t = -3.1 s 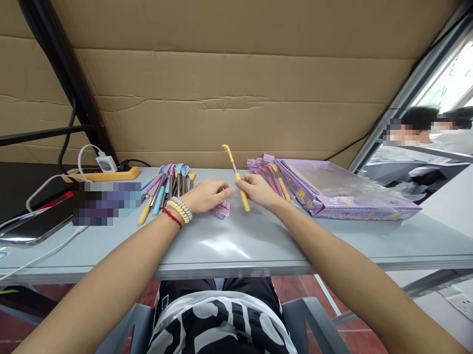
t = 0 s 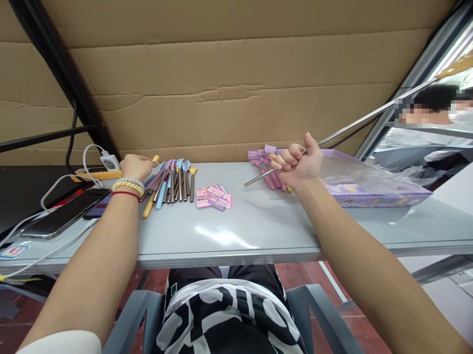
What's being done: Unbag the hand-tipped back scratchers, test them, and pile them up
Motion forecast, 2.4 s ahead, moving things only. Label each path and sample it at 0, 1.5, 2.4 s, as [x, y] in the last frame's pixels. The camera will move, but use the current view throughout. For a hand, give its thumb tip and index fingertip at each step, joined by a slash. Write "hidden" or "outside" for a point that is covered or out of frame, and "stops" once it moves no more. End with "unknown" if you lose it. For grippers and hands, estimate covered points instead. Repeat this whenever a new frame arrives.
yellow telescopic back scratcher: [347, 128] [293, 155] [242, 168]
yellow handle grip: [154, 160] [157, 179] [157, 179]
left hand: [159, 161]/[154, 164] [221, 177]/[210, 186] [225, 178]/[219, 183]
right hand: [308, 127]/[304, 159] [321, 125]/[295, 146] [249, 149]/[247, 174]

